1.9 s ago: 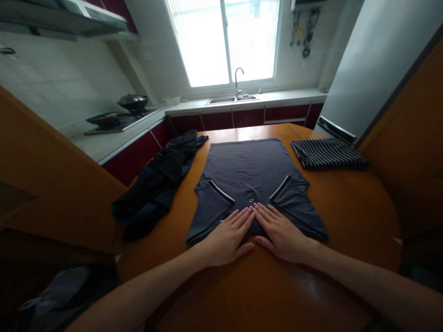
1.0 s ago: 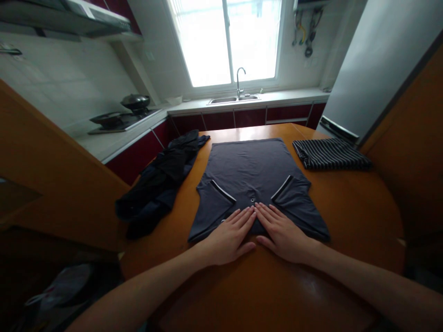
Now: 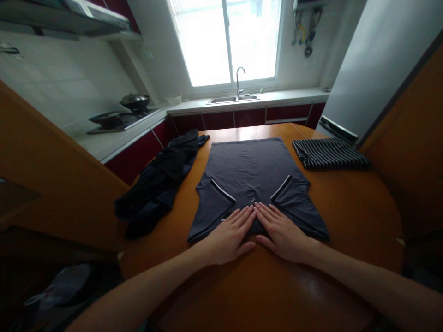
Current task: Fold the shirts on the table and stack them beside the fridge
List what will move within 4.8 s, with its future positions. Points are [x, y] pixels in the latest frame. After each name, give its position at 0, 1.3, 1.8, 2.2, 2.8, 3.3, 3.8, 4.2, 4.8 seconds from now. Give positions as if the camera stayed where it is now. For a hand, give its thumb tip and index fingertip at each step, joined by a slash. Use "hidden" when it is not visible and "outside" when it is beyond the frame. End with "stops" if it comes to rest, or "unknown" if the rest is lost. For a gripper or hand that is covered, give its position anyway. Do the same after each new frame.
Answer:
dark gray polo shirt: [253, 184] [253, 183] [251, 175] [251, 174] [250, 174] [250, 174] [251, 168] stops
left hand: [254, 245]/[258, 214] [230, 225]/[248, 211] [231, 208]/[238, 204] [231, 195]/[233, 194] [212, 198]/[211, 199] [206, 196]/[204, 198] [208, 170]/[206, 170] [215, 165]/[212, 166] [240, 160]/[235, 166]
right hand: [259, 237]/[252, 210] [273, 225]/[253, 213] [273, 208]/[269, 209] [272, 196]/[268, 194] [284, 191]/[286, 192] [292, 188]/[294, 190] [289, 164]/[290, 166] [282, 160]/[284, 162] [259, 159]/[263, 163]

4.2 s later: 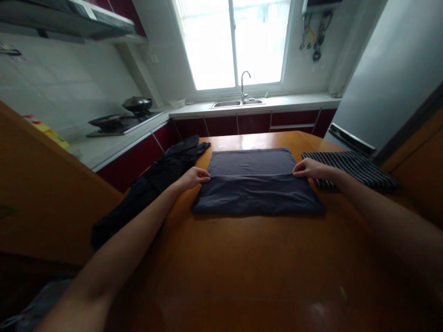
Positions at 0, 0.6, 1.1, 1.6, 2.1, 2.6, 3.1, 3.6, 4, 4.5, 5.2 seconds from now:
left hand: [214, 181]/[211, 180] [244, 175]/[238, 181] [245, 179]/[248, 175] [249, 195]/[248, 180] [218, 177]/[217, 177] [214, 174]/[213, 175] [239, 179]/[241, 170] [251, 190]/[248, 177] [247, 189]/[244, 177] [224, 183]/[217, 176] [247, 206]/[245, 190]
right hand: [292, 177]/[293, 178] [265, 175]/[270, 179] [262, 181]/[262, 179] [256, 192]/[258, 178] [290, 176]/[289, 177] [291, 171]/[292, 173] [269, 176]/[268, 169] [274, 177]/[279, 169] [255, 190]/[256, 178] [283, 179]/[290, 171] [267, 197]/[268, 183]

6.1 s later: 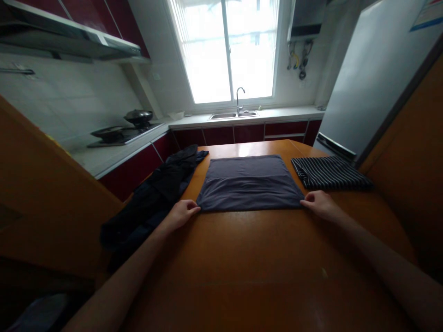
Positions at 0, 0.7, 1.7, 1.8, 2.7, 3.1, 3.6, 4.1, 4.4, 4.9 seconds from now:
left hand: [201, 207]/[199, 210] [199, 214]/[194, 213] [236, 177]/[234, 183] [237, 176]/[233, 183] [224, 185]/[221, 178] [210, 179]/[209, 182] [227, 182]/[227, 175] [234, 192]/[230, 181] [220, 190]/[214, 182] [247, 209]/[246, 193]
right hand: [301, 202]/[304, 206] [305, 208]/[309, 210] [260, 177]/[262, 179] [260, 178]/[262, 181] [270, 182]/[274, 175] [276, 181]/[280, 175] [271, 181]/[273, 172] [264, 189]/[267, 179] [276, 184]/[282, 177] [250, 202]/[251, 188]

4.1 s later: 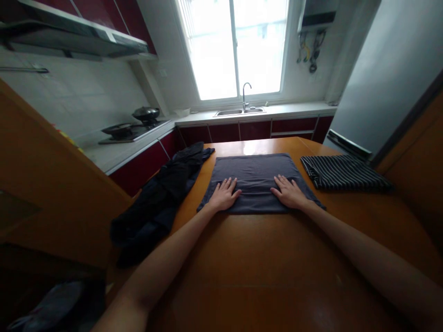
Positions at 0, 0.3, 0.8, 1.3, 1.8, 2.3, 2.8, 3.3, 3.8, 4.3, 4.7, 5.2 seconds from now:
dark gray polo shirt: [256, 184] [256, 184] [256, 183] [256, 184] [256, 184] [257, 199] [258, 214] stops
left hand: [241, 191]/[236, 180] [226, 189]/[220, 181] [254, 209]/[254, 192] [233, 214]/[236, 196] [203, 211]/[219, 203] [194, 234]/[214, 225] [220, 204]/[217, 206] [221, 211]/[218, 214] [219, 206]/[217, 209] [259, 227]/[258, 205] [244, 226]/[240, 205] [223, 251]/[226, 224]
right hand: [271, 188]/[275, 178] [284, 183]/[290, 176] [258, 202]/[258, 187] [283, 206]/[283, 190] [307, 210]/[296, 200] [333, 232]/[309, 225] [297, 199]/[293, 198] [294, 203]/[297, 207] [295, 196]/[294, 199] [268, 215]/[263, 199] [293, 211]/[295, 196] [299, 237]/[288, 214]

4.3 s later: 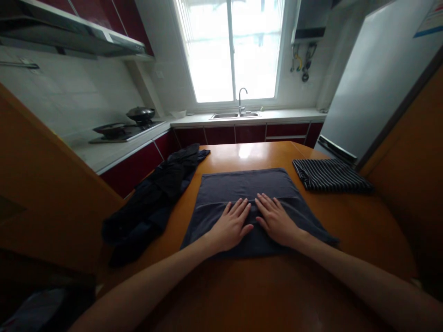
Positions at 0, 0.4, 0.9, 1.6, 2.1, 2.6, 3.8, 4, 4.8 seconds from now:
dark gray polo shirt: [252, 210] [251, 211] [252, 213] [251, 213] [253, 223] [254, 213] [251, 203] [251, 204] [251, 200]
left hand: [251, 225]/[251, 205] [237, 224]/[234, 205] [216, 249]/[220, 223] [179, 257]/[206, 245] [175, 266]/[193, 257] [190, 197]/[192, 199] [206, 192]/[202, 193] [204, 191]/[202, 193] [254, 197]/[251, 187]
right hand: [260, 214]/[256, 199] [284, 210]/[287, 196] [288, 235]/[279, 213] [329, 240]/[309, 231] [341, 249]/[324, 243] [312, 184]/[311, 186] [285, 178]/[286, 176] [283, 179]/[285, 179] [284, 171]/[285, 171]

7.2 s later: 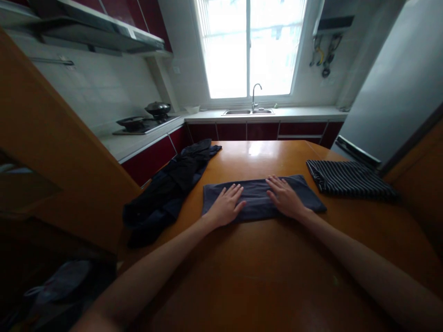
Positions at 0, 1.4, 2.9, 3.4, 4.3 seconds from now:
dark gray polo shirt: [260, 199] [259, 199] [257, 203] [258, 211] [258, 212]
left hand: [243, 201]/[243, 188] [254, 223]/[257, 201] [197, 219]/[218, 208] [256, 209]/[262, 197] [263, 208]/[260, 193]
right hand: [270, 192]/[267, 181] [270, 197]/[264, 186] [321, 215]/[303, 210] [273, 207]/[264, 191] [278, 198]/[276, 188]

